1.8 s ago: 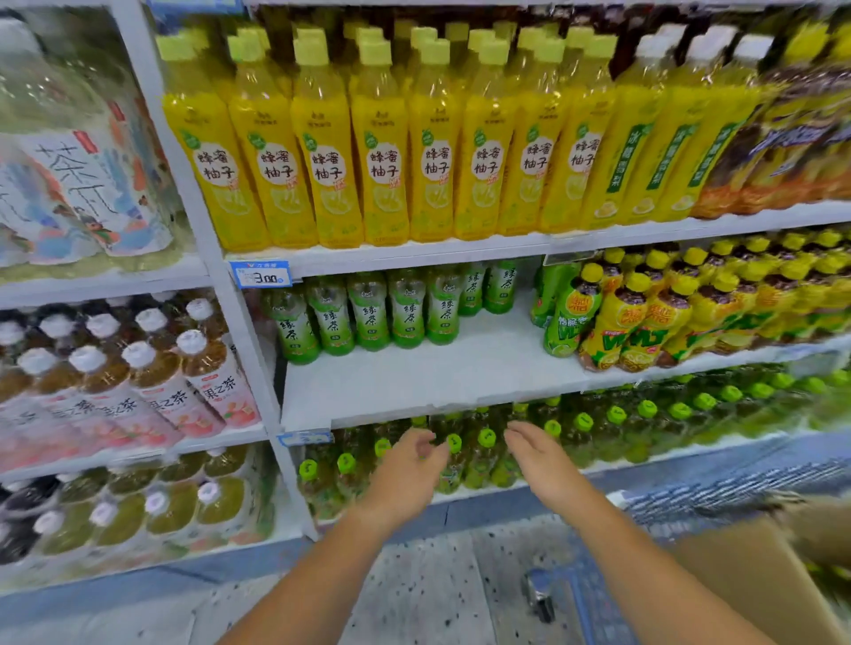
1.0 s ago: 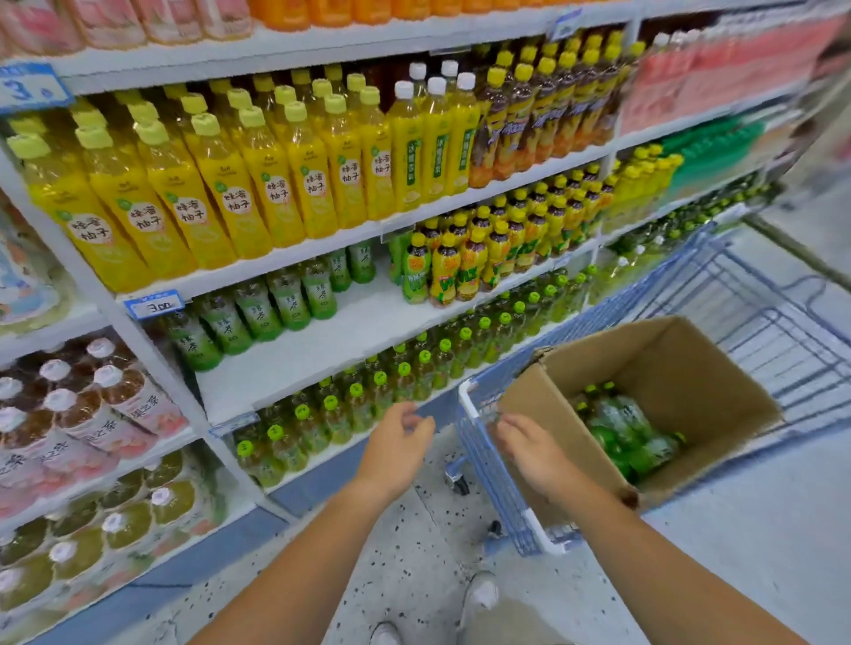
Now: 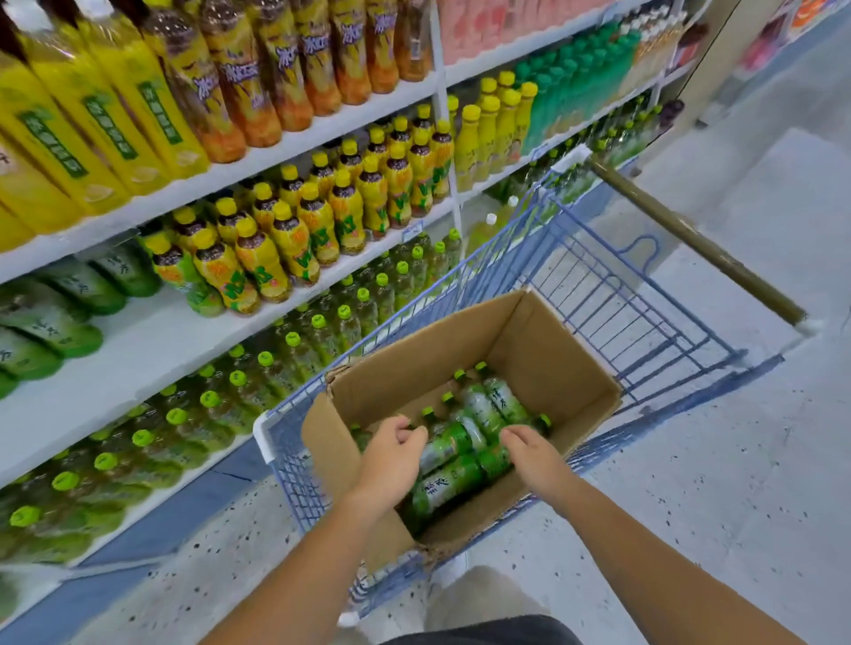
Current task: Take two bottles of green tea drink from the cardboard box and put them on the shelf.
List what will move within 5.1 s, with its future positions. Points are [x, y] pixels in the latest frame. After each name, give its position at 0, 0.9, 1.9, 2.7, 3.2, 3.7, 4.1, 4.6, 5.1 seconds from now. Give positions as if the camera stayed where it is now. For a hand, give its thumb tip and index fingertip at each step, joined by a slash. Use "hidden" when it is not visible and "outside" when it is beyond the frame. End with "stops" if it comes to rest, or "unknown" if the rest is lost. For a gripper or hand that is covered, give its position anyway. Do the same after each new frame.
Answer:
green tea bottle: [443, 446] [436, 442] [438, 448] [443, 430] [442, 422] [443, 417] [427, 416] [282, 453] [1, 533]
green tea bottle: [509, 450] [507, 438] [494, 416] [485, 415] [483, 423] [484, 400] [479, 404] [380, 420] [114, 463]
left hand: [422, 420]/[409, 416] [429, 428]/[428, 446] [442, 424]/[444, 440] [462, 424]/[446, 434] [455, 428]/[450, 428] [459, 423]/[456, 423] [446, 427]/[443, 429] [304, 469]/[304, 465] [23, 546]/[19, 529]
right hand: [503, 428]/[500, 428] [499, 425]/[507, 438] [475, 424]/[490, 428] [467, 426]/[489, 422] [471, 434]/[476, 430] [472, 413]/[477, 411] [466, 423]/[473, 419] [363, 438]/[389, 410] [114, 482]/[154, 449]

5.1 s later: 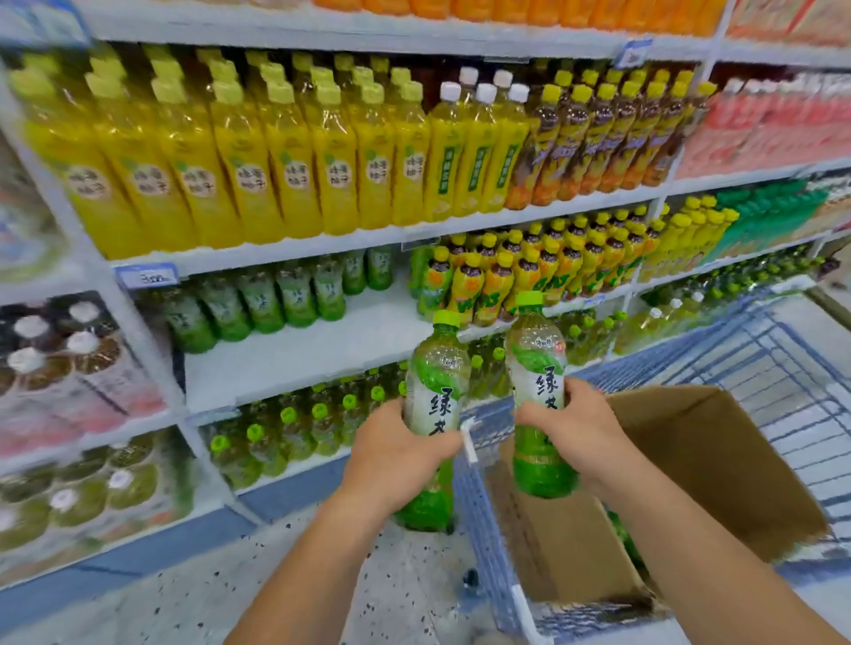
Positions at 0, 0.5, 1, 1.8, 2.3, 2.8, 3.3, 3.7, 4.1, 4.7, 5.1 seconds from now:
green tea bottle: [435, 419] [341, 365] [343, 341] [348, 301] [351, 297] [357, 284] [360, 275] stops
green tea bottle: [539, 395] [425, 356] [419, 332] [393, 295] [393, 293] [392, 279] [392, 271] stops
left hand: [451, 434]/[434, 422] [360, 396]/[343, 378] [354, 366]/[342, 353] [364, 321]/[350, 302] [356, 336]/[342, 324] [361, 319]/[349, 323] [365, 308]/[351, 307] [365, 305]/[351, 307] [364, 305]/[349, 306] [361, 304]/[346, 300] [364, 310]/[352, 303]
right hand: [503, 412]/[519, 399] [414, 379]/[426, 365] [410, 353]/[418, 337] [380, 313]/[393, 294] [383, 325]/[393, 310] [384, 313]/[397, 298] [385, 303]/[396, 290] [384, 301]/[398, 288] [383, 298]/[400, 280] [382, 297]/[397, 286] [381, 298]/[394, 287]

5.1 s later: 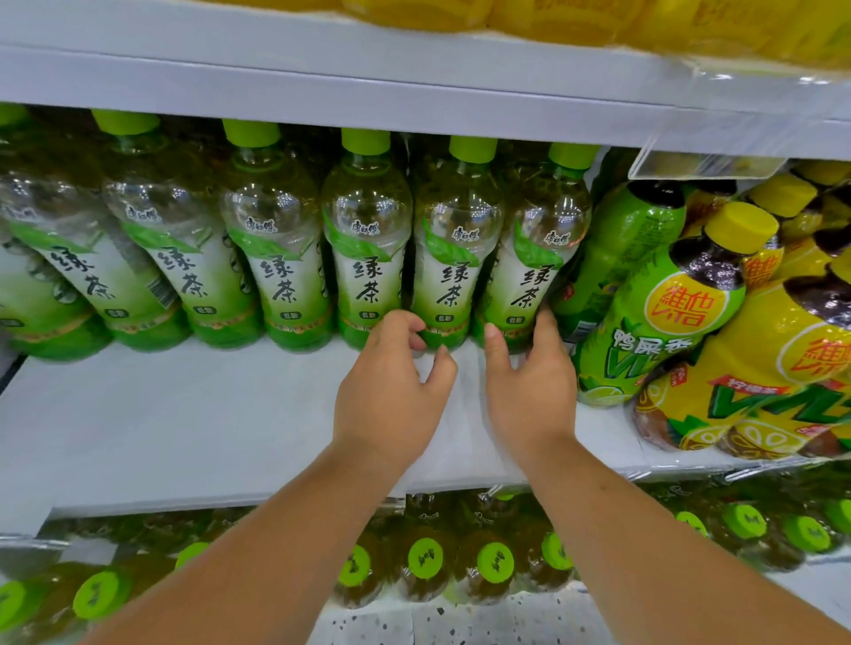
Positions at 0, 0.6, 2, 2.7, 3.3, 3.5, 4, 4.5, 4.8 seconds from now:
green tea bottle: [535, 249] [525, 276] stops
left hand: [443, 345]/[420, 323] [435, 380]/[427, 359] unknown
right hand: [491, 324]/[522, 305] [510, 381]/[518, 362] unknown

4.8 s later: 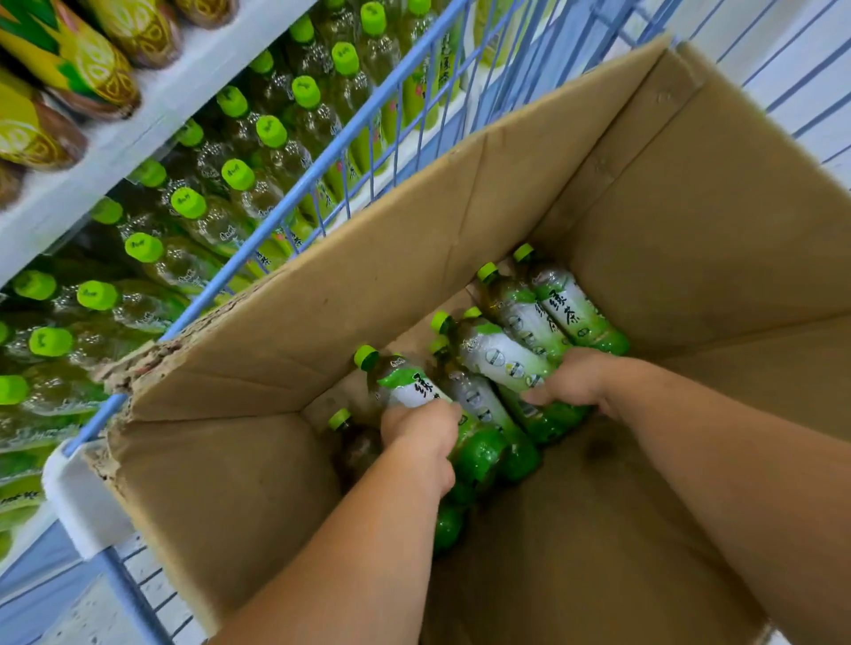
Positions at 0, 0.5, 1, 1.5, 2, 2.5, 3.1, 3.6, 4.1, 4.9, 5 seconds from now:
green tea bottle: [429, 410] [443, 407] [430, 416] [425, 468] hidden hidden hidden hidden hidden outside outside
green tea bottle: [509, 364] [493, 371] [497, 384] [538, 406] [730, 643] hidden hidden hidden hidden outside outside
left hand: [461, 408]/[427, 407] [464, 417]/[430, 406] [457, 429]/[420, 404] [470, 481]/[423, 433] outside unknown
right hand: [526, 396]/[564, 353] [496, 418]/[514, 386] [467, 405]/[507, 370] [503, 437]/[523, 411] outside/[663, 549] unknown

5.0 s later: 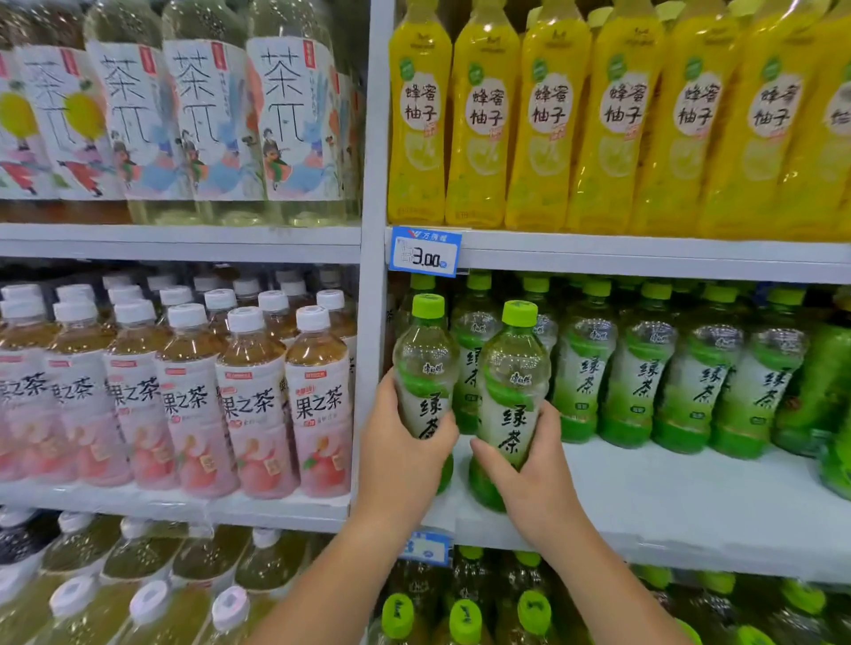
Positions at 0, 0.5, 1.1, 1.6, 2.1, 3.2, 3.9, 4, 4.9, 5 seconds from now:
green tea bottle: [425, 390] [426, 378] [423, 372] [422, 369] [420, 370] [420, 375] [419, 378] [417, 380] [417, 361] [417, 361]
green tea bottle: [509, 403] [502, 394] [484, 383] [478, 376] [478, 376] [478, 378] [478, 379] [478, 380] [478, 366] [478, 366]
left hand: [450, 415]/[434, 375] [452, 423]/[413, 382] [449, 435]/[401, 380] [440, 428]/[396, 394] [437, 430]/[395, 396] [440, 459]/[415, 427] [460, 454]/[430, 430] [455, 451]/[430, 428] [467, 565]/[465, 539] [483, 611]/[473, 583]
right hand: [474, 442]/[514, 393] [471, 448]/[500, 392] [464, 438]/[484, 402] [461, 433]/[476, 404] [461, 430]/[482, 402] [477, 429]/[506, 403] [479, 440]/[501, 416] [480, 441]/[501, 419] [583, 560]/[572, 535] [619, 601]/[605, 574]

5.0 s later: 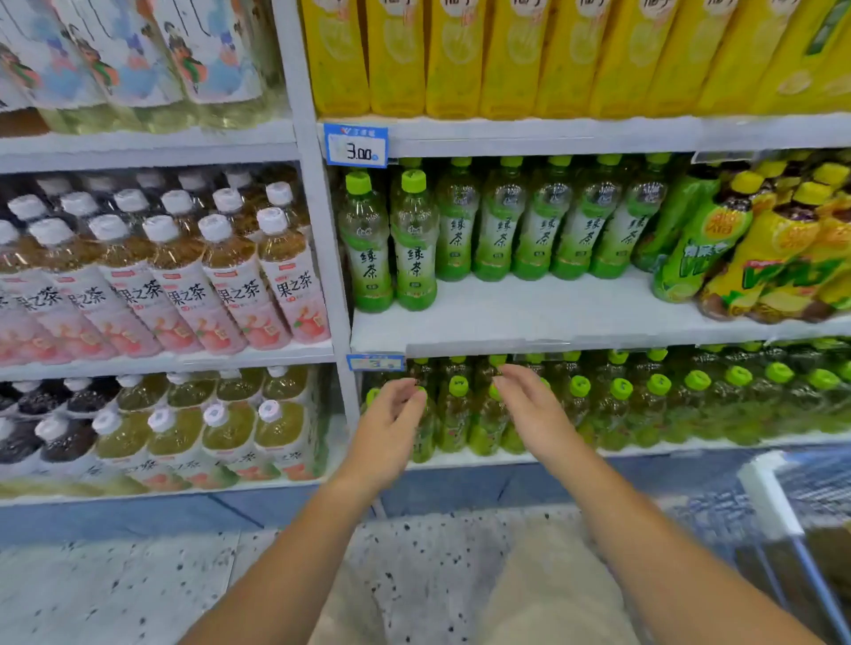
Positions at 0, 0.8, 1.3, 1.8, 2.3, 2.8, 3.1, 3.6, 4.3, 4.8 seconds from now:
left hand: [422, 394]/[418, 381] [746, 426]/[661, 381] outside outside outside outside outside outside outside outside
right hand: [498, 379]/[495, 366] outside unknown

